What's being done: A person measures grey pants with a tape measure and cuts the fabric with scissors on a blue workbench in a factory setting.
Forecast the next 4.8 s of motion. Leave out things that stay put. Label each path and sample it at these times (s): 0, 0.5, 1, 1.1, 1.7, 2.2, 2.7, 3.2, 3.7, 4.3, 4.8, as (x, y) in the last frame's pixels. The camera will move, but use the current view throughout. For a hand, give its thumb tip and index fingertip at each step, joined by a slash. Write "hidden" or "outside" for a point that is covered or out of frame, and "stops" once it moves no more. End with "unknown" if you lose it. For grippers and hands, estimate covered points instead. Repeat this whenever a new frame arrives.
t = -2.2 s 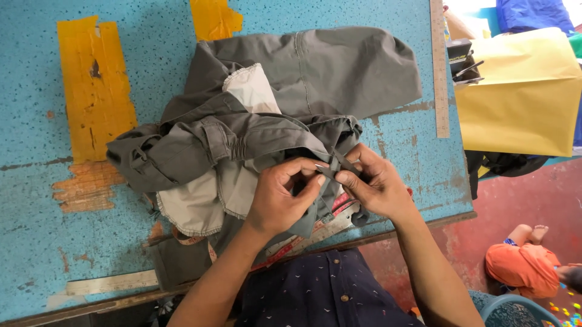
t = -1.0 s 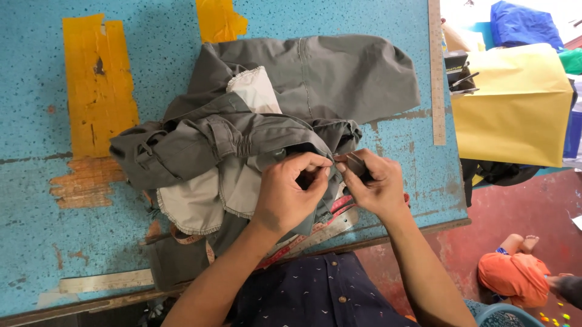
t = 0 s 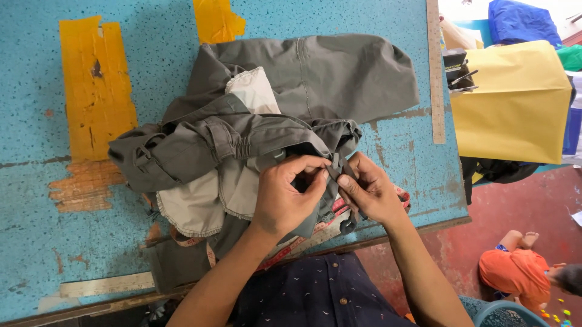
dark metal scissors: (351, 186) (351, 186) (346, 185) (347, 186) (348, 189) (383, 188) (355, 187) (349, 197) (347, 195) (345, 190) (359, 190)
left hand: (324, 172)/(330, 168) (325, 176)/(330, 170) (326, 177)/(331, 176) (327, 178)/(330, 176) (324, 184)/(326, 182) (313, 192)/(317, 190) (325, 188)/(326, 183) (325, 183)/(324, 179) (319, 187)/(324, 182) (320, 192)/(320, 186) (309, 200)/(311, 193)
right hand: (341, 179)/(346, 184) (341, 179)/(343, 185) (339, 179)/(340, 187) (339, 178)/(340, 185) (339, 181)/(340, 188) (377, 154)/(371, 165) (333, 183)/(333, 177) (351, 187)/(347, 196) (336, 196)/(344, 200) (332, 191)/(338, 195) (339, 199)/(353, 177)

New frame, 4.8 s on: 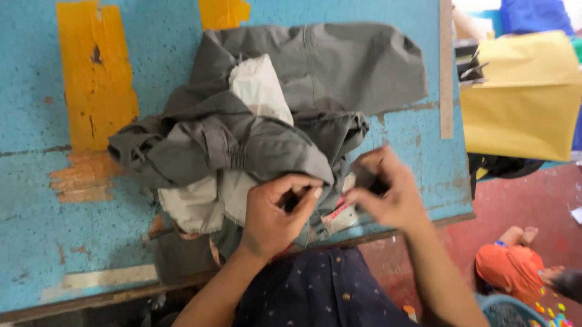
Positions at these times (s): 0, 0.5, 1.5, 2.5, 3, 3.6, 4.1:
dark metal scissors: (368, 180) (358, 173) (361, 192) (358, 194) (355, 191) (360, 187) (352, 172)
left hand: (317, 189)/(320, 182) (325, 194)/(318, 191) (328, 189)/(332, 183) (330, 188)/(334, 188) (332, 187)/(329, 186) (317, 190)/(317, 195) (318, 167)/(334, 162)
right hand: (348, 189)/(362, 166) (342, 170)/(344, 173) (340, 190)/(340, 190) (338, 192)/(333, 190) (338, 190)/(336, 187) (341, 186)/(339, 186) (337, 172)/(338, 173)

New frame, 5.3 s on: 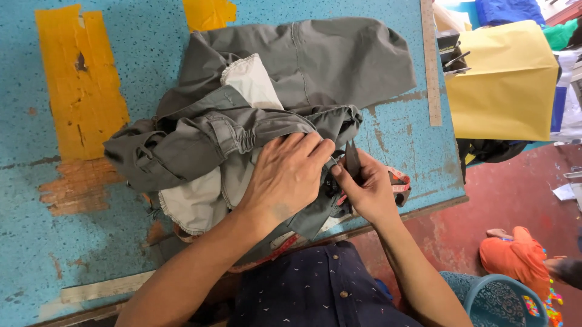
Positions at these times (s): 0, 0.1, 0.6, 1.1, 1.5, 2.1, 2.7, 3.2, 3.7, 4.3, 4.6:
grey pants: (266, 127) (265, 127) (266, 126) (269, 127) (269, 127) (271, 127) (253, 127) (194, 138) (246, 135) (260, 129) (260, 121)
dark metal scissors: (352, 167) (355, 169) (362, 175) (360, 181) (362, 179) (345, 190) (311, 200) (385, 171) (324, 173) (344, 166) (341, 159)
left hand: (319, 158)/(328, 155) (320, 158)/(327, 156) (336, 173)/(338, 171) (338, 176)/(335, 181) (300, 177)/(305, 198) (305, 165)/(304, 143) (204, 138)/(184, 104) (105, 80)/(63, 54) (287, 129)/(285, 91) (352, 94)/(328, 95) (347, 124)/(338, 132)
right hand: (335, 168)/(336, 170) (339, 171)/(338, 170) (344, 177)/(342, 178) (341, 180)/(341, 182) (344, 178)/(342, 181) (314, 204)/(334, 185) (293, 211)/(300, 183) (372, 177)/(378, 165) (303, 187)/(309, 162) (324, 152)/(335, 161) (326, 143)/(327, 146)

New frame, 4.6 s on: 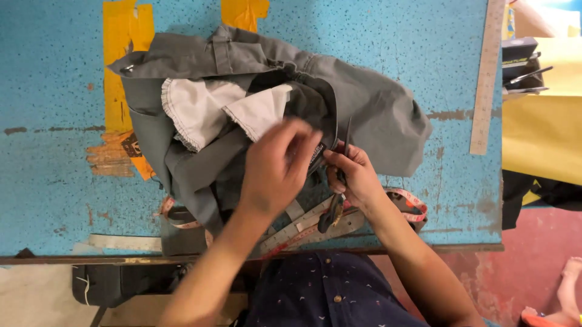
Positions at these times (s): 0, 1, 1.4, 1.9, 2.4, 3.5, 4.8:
grey pants: (264, 123) (265, 145) (263, 145) (257, 145) (252, 148) (250, 149) (248, 153)
dark metal scissors: (341, 174) (351, 173) (339, 182) (319, 181) (325, 177) (318, 192) (338, 170)
left hand: (325, 143)/(318, 150) (298, 187)/(299, 175) (302, 186)/(300, 175) (296, 188)/(288, 172) (293, 191)/(296, 176) stops
right hand: (329, 155)/(329, 158) (338, 149)/(342, 157) (323, 181)/(323, 174) (315, 183)/(312, 176) (316, 182)/(311, 175) (317, 185)/(311, 185) (332, 170)/(331, 167)

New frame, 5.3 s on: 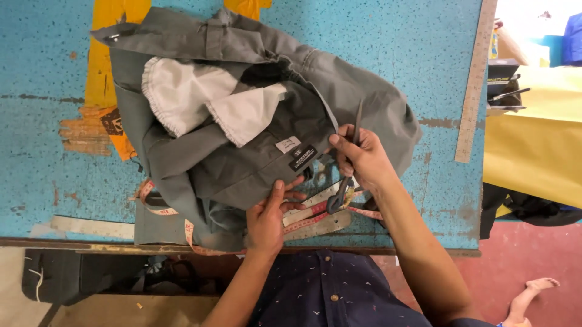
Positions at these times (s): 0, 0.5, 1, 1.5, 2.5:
grey pants: (255, 127) (335, 120) hidden hidden hidden
dark metal scissors: (350, 159) (423, 217) outside outside outside
left hand: (281, 183)/(295, 177) (331, 224)/(340, 222) (438, 270)/(436, 271) outside outside
right hand: (332, 136)/(335, 140) (414, 191)/(405, 183) (492, 315)/(489, 319) outside outside

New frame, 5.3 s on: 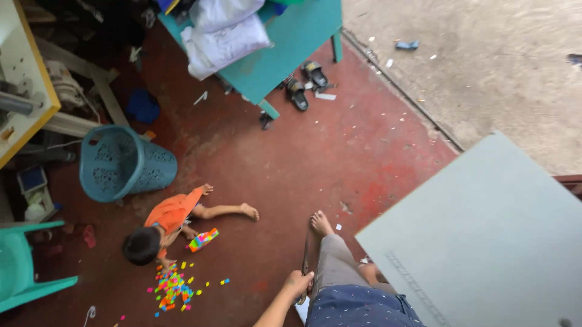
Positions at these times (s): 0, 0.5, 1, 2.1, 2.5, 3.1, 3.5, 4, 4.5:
dark metal scissors: (305, 270) (218, 234) (127, 154) outside outside outside outside outside outside
left hand: (312, 275)/(311, 286) (227, 237)/(230, 251) (76, 144)/(92, 158) outside outside outside outside outside outside

